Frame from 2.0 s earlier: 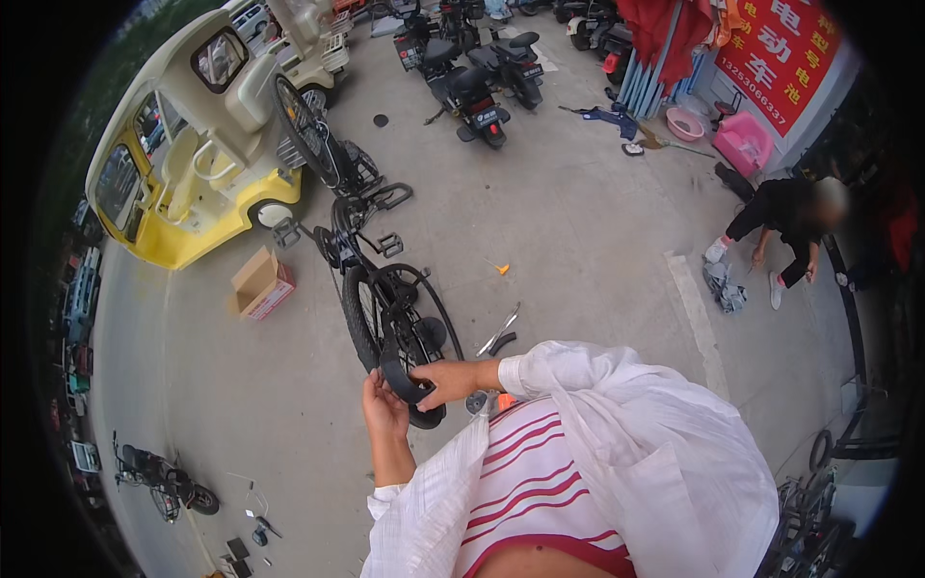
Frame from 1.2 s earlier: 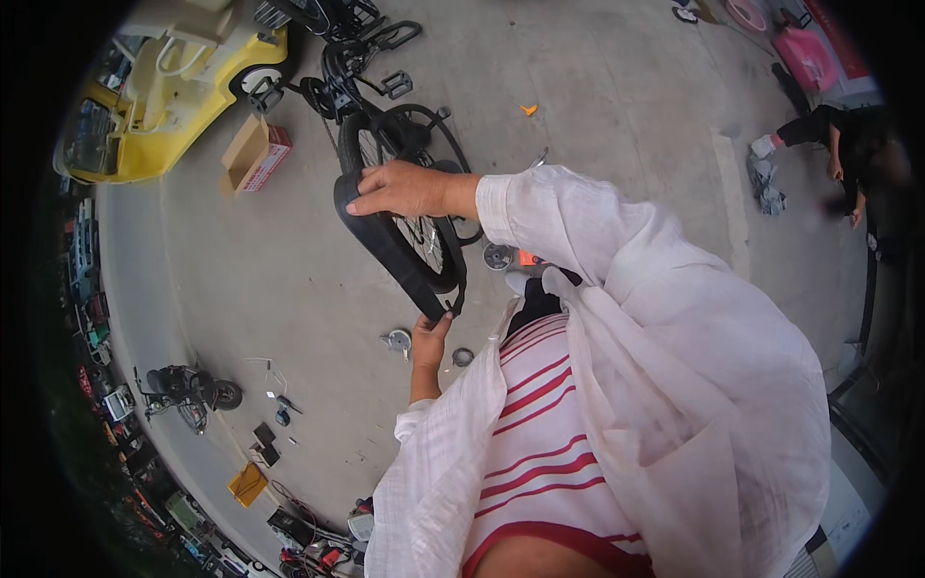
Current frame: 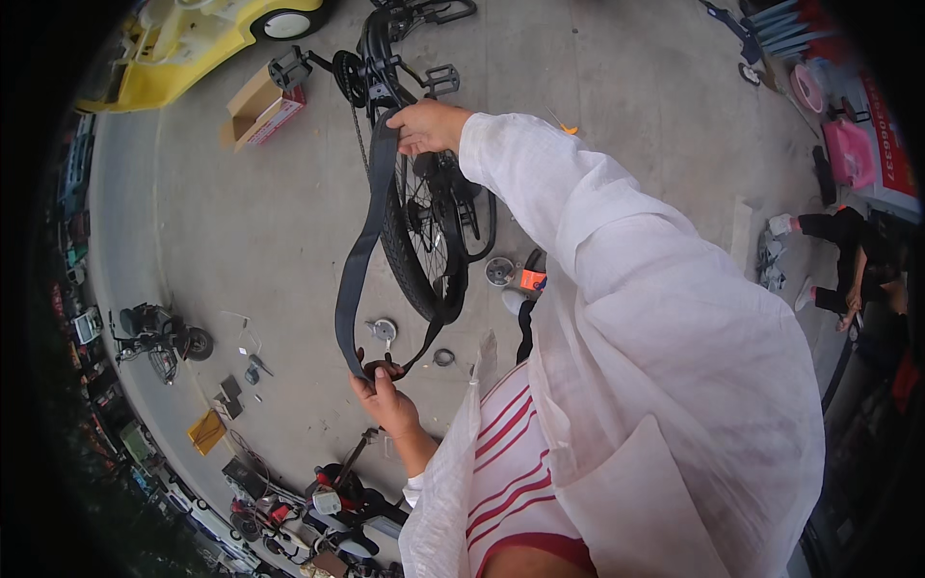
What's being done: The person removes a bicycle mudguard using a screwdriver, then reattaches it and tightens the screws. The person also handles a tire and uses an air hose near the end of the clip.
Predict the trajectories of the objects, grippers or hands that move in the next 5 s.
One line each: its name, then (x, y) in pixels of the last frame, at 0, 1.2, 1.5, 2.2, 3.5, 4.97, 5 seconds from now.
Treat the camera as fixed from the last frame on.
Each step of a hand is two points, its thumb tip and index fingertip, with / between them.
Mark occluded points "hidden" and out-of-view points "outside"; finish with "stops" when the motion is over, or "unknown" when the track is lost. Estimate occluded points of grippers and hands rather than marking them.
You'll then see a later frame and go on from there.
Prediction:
flat black inner tube: (358, 260) (405, 276) (413, 289) (403, 311) (448, 263) stops
left hand: (381, 366)/(364, 352) (390, 302)/(388, 308) (402, 318)/(399, 322) (401, 334)/(403, 334) (469, 275)/(430, 267) (462, 347)/(464, 335) (462, 347)/(465, 335)
right hand: (385, 123)/(383, 129) (637, 288)/(632, 290) (633, 300)/(629, 300) (639, 296)/(631, 296) (451, 225)/(417, 227) (401, 178)/(395, 165) (402, 179)/(396, 167)

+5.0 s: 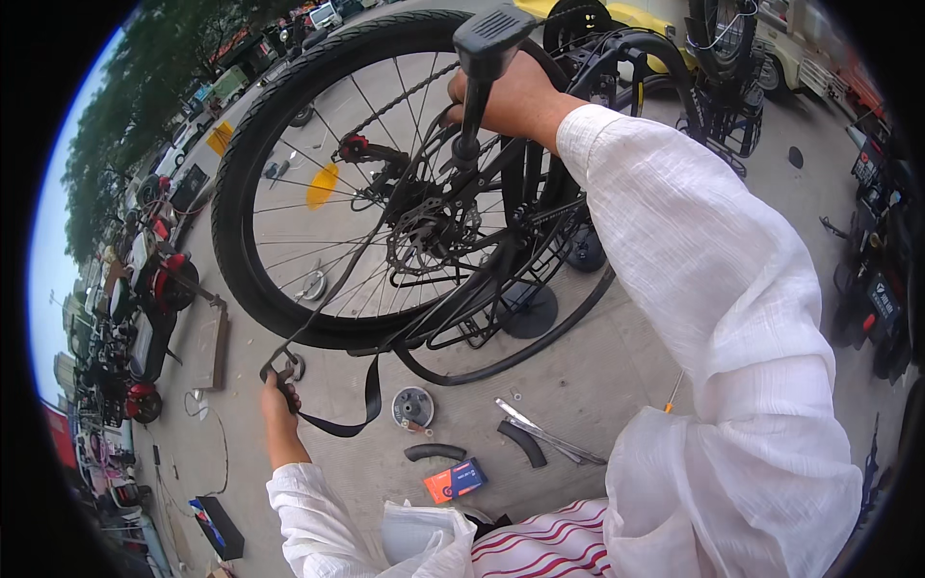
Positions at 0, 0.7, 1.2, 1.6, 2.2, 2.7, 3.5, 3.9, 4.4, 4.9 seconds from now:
flat black inner tube: (344, 277) (370, 254) (382, 249) stops
black disc brake caliper: (496, 220) (529, 217) (516, 223) (496, 229) (479, 221) (497, 220) (508, 222) (494, 225) (498, 216) (492, 211)
left hand: (267, 367)/(290, 369) (358, 380)/(361, 391) (401, 278)/(391, 268) (431, 277)/(417, 266) (432, 275)/(420, 266) (398, 297)/(390, 286) (282, 301)/(288, 283) (272, 308)/(280, 291) stops
right hand: (452, 113)/(471, 99) (537, 219)/(532, 210) (531, 238)/(532, 212) (513, 245)/(517, 227) (488, 241)/(494, 222) (500, 239)/(497, 215) (514, 227)/(526, 210) (502, 224)/(520, 211) (492, 229)/(501, 210) (485, 229)/(493, 210)

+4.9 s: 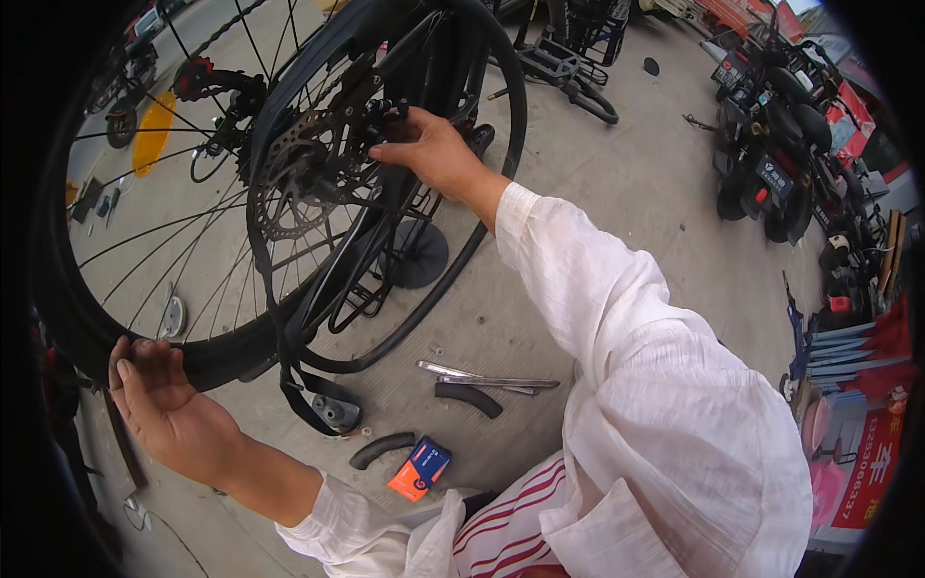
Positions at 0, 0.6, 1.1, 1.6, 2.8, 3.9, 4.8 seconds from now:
black disc brake caliper: (382, 127) (377, 125) (360, 122) (343, 132) (352, 138) (367, 133) (352, 138)
left hand: (123, 371)/(124, 337) (123, 363)/(125, 330) (184, 340)/(189, 321) (334, 303)/(331, 295) (374, 325)/(372, 318) stops
right hand: (374, 153)/(378, 131) (369, 153)/(373, 135) (355, 155)/(355, 110) (342, 163)/(342, 118) (358, 162)/(359, 126) (364, 158)/(356, 126) (354, 166)/(350, 129)

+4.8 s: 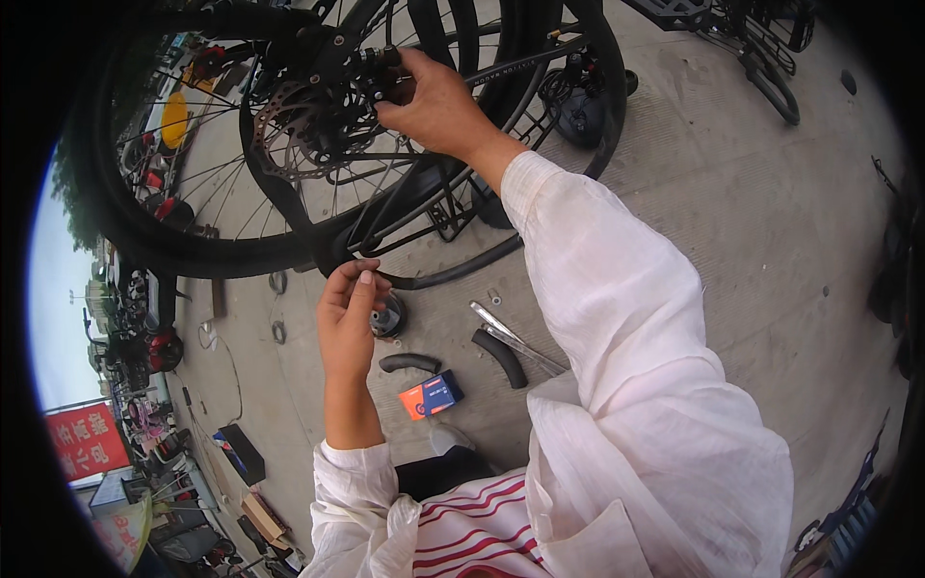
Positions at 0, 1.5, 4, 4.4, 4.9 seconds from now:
small silver bolt: hidden hidden (528, 348) (530, 337) (558, 345)
small silver bolt: hidden hidden (595, 368) (620, 368) (641, 366)
left hand: (366, 273)/(375, 263) (373, 272)/(383, 263) (527, 354)/(528, 346) (529, 341)/(530, 332) (557, 350)/(559, 343)
right hand: (377, 110)/(385, 68) (375, 114)/(379, 73) (499, 167)/(513, 157) (664, 378)/(676, 376) (667, 379)/(672, 371)

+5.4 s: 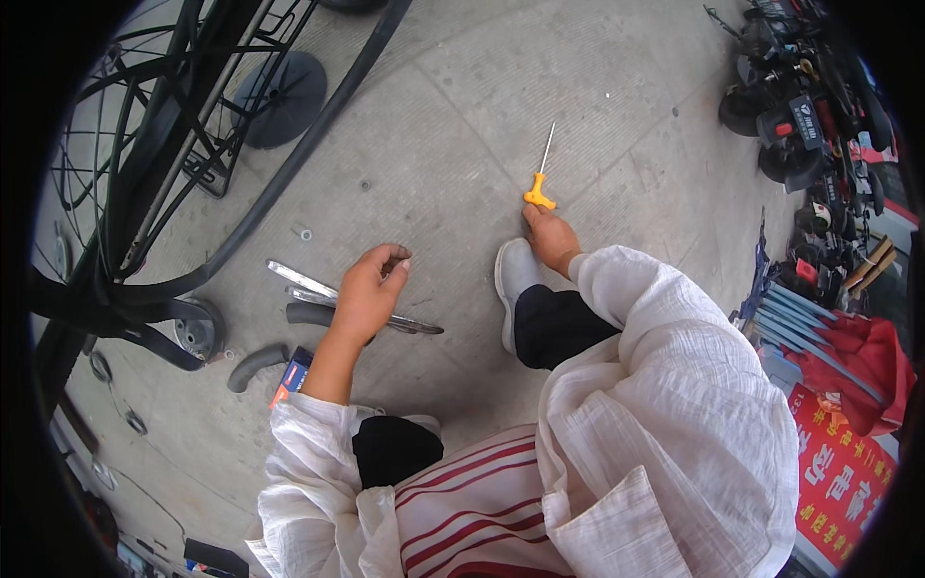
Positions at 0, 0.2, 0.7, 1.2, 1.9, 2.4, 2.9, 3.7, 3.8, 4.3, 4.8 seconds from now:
yellow T-handle hex screwdriver: (541, 178) (541, 178) (534, 178) (445, 121) (353, 165) (358, 173) (279, 239) hidden hidden (65, 361) (62, 342)
small silver bolt: (405, 259) (412, 251) (356, 242) (204, 207) (78, 229) (91, 218) (86, 201) hidden hidden hidden hidden
left hand: (404, 265)/(404, 258) (406, 250)/(416, 250) (354, 238)/(358, 229) (203, 214)/(206, 187) (56, 251)/(72, 219) (70, 231)/(88, 197) (51, 266)/(89, 215) (70, 415)/(69, 324) (70, 434)/(64, 337) (104, 446)/(100, 361) (99, 430)/(97, 354)
right hand: (534, 230)/(531, 216) (522, 224)/(518, 212) (529, 213)/(531, 188) (473, 150)/(456, 115) (383, 216)/(315, 140) (373, 229)/(314, 189) (308, 288)/(284, 259) unknown

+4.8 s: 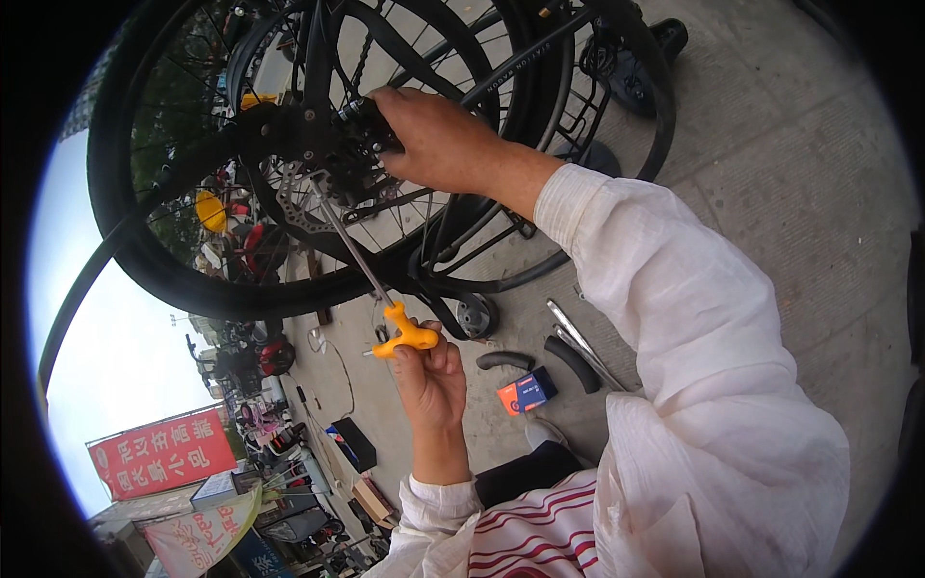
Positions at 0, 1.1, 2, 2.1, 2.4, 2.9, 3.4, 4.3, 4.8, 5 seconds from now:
yellow T-handle hex screwdriver: (393, 311) (383, 291) (384, 290) (385, 289) (380, 272) (380, 271) (388, 248) (370, 249) stops
black disc brake caliper: (364, 130) (362, 129) (364, 122) (365, 121) (364, 122) (364, 123) (361, 130) (383, 119) (321, 144) (321, 144)
small silver bolt: (315, 186) (336, 151) (337, 155) (339, 153) (338, 138) (341, 143) (342, 146) (318, 146) (300, 162) (296, 162)
left hand: (390, 350)/(410, 320) (381, 339)/(382, 320) (387, 337)/(383, 319) (386, 336)/(382, 318) (382, 320)/(379, 304) (377, 328)/(375, 293) (376, 331)/(376, 249) (396, 312)/(376, 241) (399, 295)/(381, 248) (391, 298)/(386, 242)
right hand: (390, 156)/(380, 102) (388, 155)/(367, 103) (379, 155)/(366, 101) (379, 155)/(367, 102) (380, 152)/(370, 110) (381, 155)/(368, 106) (379, 159)/(364, 105) (393, 140)/(386, 82) (462, 316)/(412, 261) (444, 301)/(411, 256)

